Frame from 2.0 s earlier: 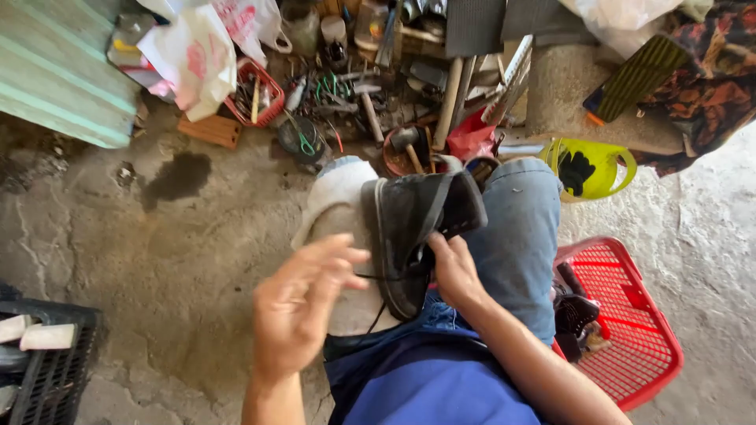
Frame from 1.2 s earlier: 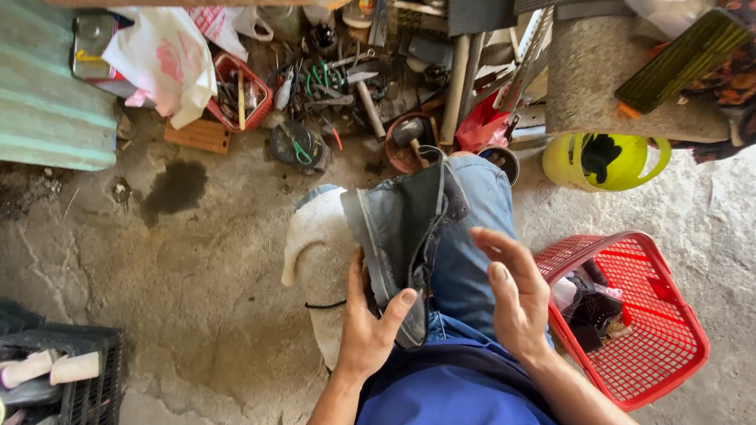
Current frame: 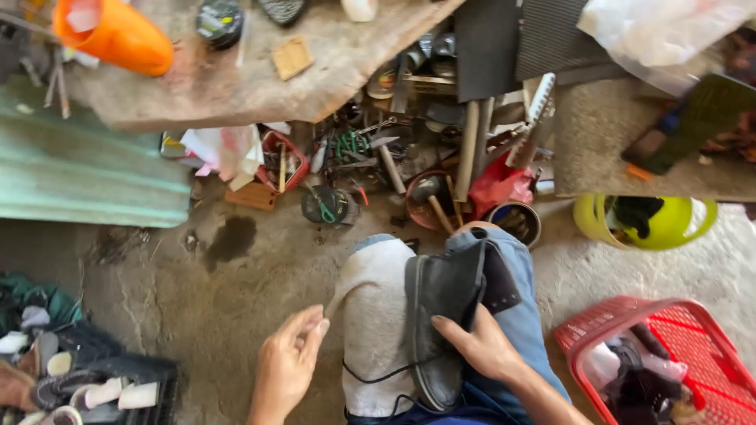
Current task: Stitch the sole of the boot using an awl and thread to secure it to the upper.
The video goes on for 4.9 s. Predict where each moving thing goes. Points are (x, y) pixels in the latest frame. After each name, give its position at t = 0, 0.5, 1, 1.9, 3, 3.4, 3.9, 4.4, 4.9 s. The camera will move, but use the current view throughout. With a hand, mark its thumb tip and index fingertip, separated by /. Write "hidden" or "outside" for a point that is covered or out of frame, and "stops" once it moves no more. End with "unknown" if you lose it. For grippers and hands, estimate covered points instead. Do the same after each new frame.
black leather boot with loose lace: (449, 309) (457, 309) (443, 304) (443, 304) (443, 304) (439, 289) (441, 288) (431, 282) (453, 288)
round tin can of tools: (515, 223) (515, 223) (515, 223) (574, 260) (305, 317) (320, 322) (313, 316) stops
left hand: (323, 328)/(322, 311) (302, 258)/(304, 247) (326, 293)/(332, 291) (333, 258)/(337, 251) (306, 340)/(302, 335) (322, 334)/(313, 336) (325, 325)/(320, 323) (325, 331)/(322, 329) (328, 317)/(331, 315)
right hand: (435, 317)/(438, 299) (454, 323)/(457, 310) (592, 262)/(562, 266) (594, 285)/(592, 298) (498, 327)/(499, 307) (439, 310)/(460, 292) (443, 316)/(449, 303) (412, 312)/(446, 286) (466, 321)/(448, 317)

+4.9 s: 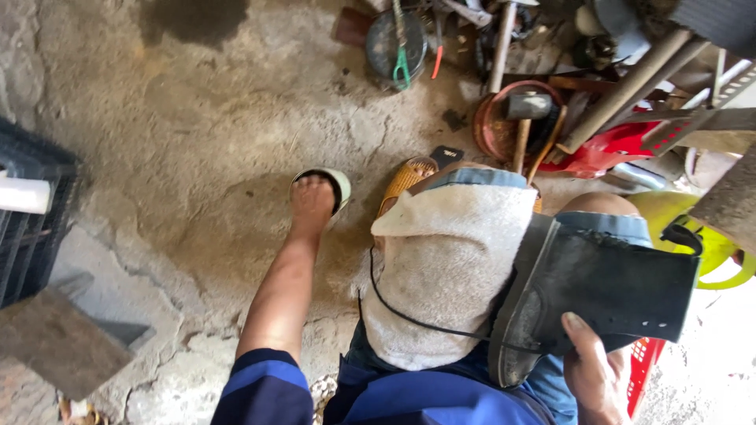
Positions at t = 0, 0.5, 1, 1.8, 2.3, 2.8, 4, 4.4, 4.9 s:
black leather boot with loose lace: (591, 293) (566, 302) (564, 276) (599, 321) (594, 321) (604, 306) (585, 282) (588, 289) (589, 301)
awl with brown wooden handle: hidden hidden hidden (460, 287) (467, 302) (296, 227) hidden hidden hidden
left hand: (324, 194)/(325, 191) (321, 196)/(315, 187) (297, 208)/(293, 207) (440, 303)/(456, 278) (459, 306)/(466, 286) (298, 234)/(292, 220) (317, 215)/(322, 218) (313, 215)/(316, 215) (322, 218)/(315, 209)
right hand: (578, 329)/(567, 320) (548, 348)/(547, 314) (545, 297)/(541, 272) (583, 335)/(572, 332) (580, 334)/(573, 322) (591, 325)/(592, 297) (568, 304)/(590, 274) (569, 313)/(599, 288) (570, 311)/(602, 280)

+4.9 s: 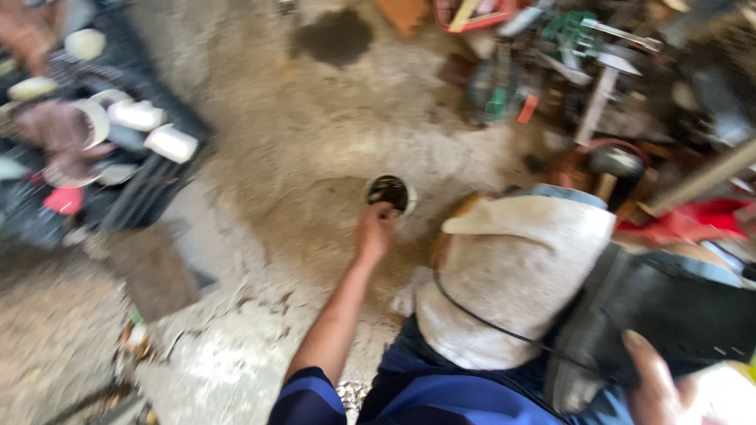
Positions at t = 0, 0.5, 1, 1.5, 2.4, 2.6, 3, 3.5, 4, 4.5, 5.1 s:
black leather boot with loose lace: (650, 325) (638, 303) (643, 330) (644, 324) (654, 312) (652, 309) (651, 314) (643, 312) (657, 305) (646, 313) (625, 322)
awl with dark wooden handle: hidden hidden hidden hidden (379, 192) (345, 202) (369, 191) hidden hidden hidden hidden
awl with tan wooden handle: hidden hidden hidden hidden hidden hidden hidden hidden hidden (344, 197) (376, 199)
left hand: (394, 214)/(389, 206) (456, 277)/(454, 257) (437, 290)/(433, 282) (375, 217)/(381, 213) (376, 199)/(376, 189) (336, 208)/(344, 197) (368, 194)/(363, 188) (382, 212)/(380, 210) (388, 192)/(387, 199) (324, 200)/(331, 197) (382, 210)/(377, 204)
right hand: (628, 331)/(668, 311) (609, 347)/(630, 333) (622, 329)/(631, 312) (626, 338)/(641, 314) (624, 325)/(659, 307) (624, 324)/(657, 303) (625, 328)/(657, 313) (619, 316)/(653, 299) (623, 351)/(622, 325) (624, 327)/(659, 305) (614, 324)/(609, 311)

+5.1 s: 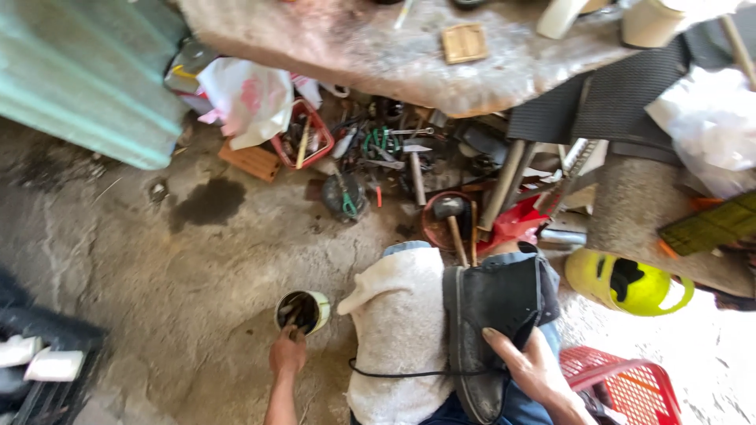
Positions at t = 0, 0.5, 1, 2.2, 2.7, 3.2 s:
black leather boot with loose lace: (496, 325) (496, 315) (529, 309) hidden hidden (493, 310)
left hand: (300, 332)/(295, 329) (292, 336)/(289, 334) (284, 319)/(279, 312) (306, 324)/(308, 324) (241, 345)/(247, 337) (223, 348)/(229, 341)
right hand: (488, 331)/(485, 322) (495, 333)/(510, 307) (540, 347)/(519, 336) unknown

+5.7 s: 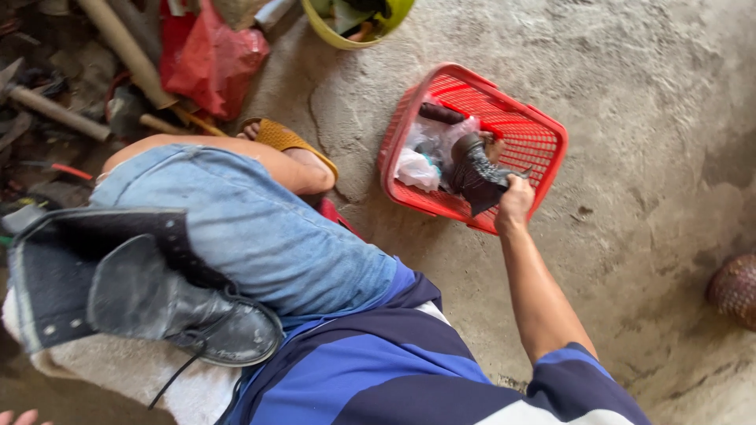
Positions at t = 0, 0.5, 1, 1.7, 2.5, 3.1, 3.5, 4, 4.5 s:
black leather boot with loose lace: (136, 289) (136, 289) (136, 289) (136, 289) (126, 340) outside outside outside outside
black boot with white stitching: (477, 172) (567, 145) (368, 294) (314, 283) (360, 219) (340, 254) outside (173, 311) (155, 348)
stitching awl with thick pale handle: hidden hidden (194, 143) (194, 143) (194, 143) (194, 143) (194, 143) (194, 143) (26, 369)
right hand: (510, 171)/(504, 173) (640, 131)/(625, 129) (432, 408)/(434, 380) (326, 341)/(301, 315) (362, 242)/(353, 222) (350, 250)/(333, 218) outside (163, 340)/(205, 288) (167, 337)/(152, 312)

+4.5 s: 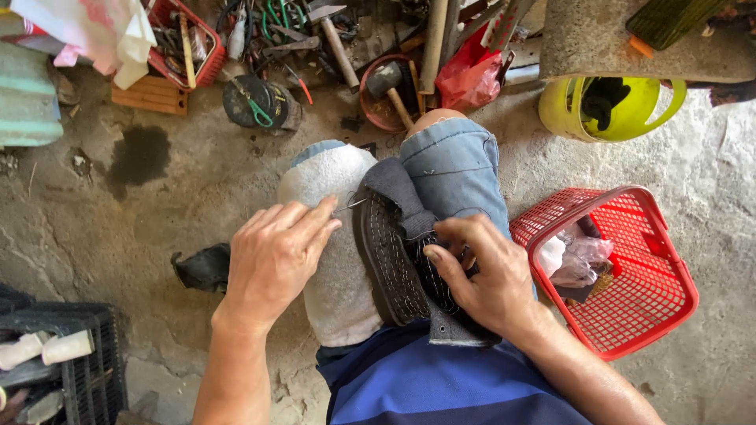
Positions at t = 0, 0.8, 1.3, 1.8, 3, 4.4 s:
black boot with white stitching: (408, 254) (425, 264) (425, 264) (425, 264) (411, 276) (398, 246)
stitching awl with thick pale handle: (337, 209) (306, 217) (306, 217) (306, 217) (317, 238) (335, 208)
thin stitching thread: hidden (303, 200) (246, 292) (417, 298) (427, 228) hidden
left hand: (334, 224)/(337, 206) (264, 210)/(283, 206) (186, 325)/(190, 324) unknown
right hand: (425, 252)/(427, 228) (592, 252)/(570, 213) (547, 283)/(528, 284) (503, 333)/(493, 325) (443, 250)/(447, 243) (398, 247)/(393, 245)

